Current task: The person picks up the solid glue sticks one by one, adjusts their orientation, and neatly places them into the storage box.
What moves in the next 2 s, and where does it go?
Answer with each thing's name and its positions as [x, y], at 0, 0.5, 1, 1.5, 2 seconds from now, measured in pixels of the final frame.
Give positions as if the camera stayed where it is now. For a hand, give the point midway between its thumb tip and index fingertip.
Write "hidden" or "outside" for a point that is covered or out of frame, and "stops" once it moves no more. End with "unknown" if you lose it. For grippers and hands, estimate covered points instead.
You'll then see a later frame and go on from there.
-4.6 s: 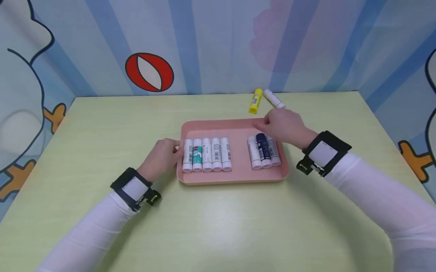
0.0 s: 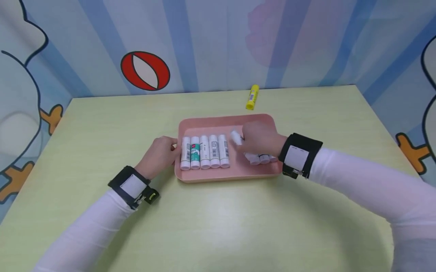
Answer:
right hand: [240, 146] [235, 147] [233, 139] [234, 141] [238, 128]

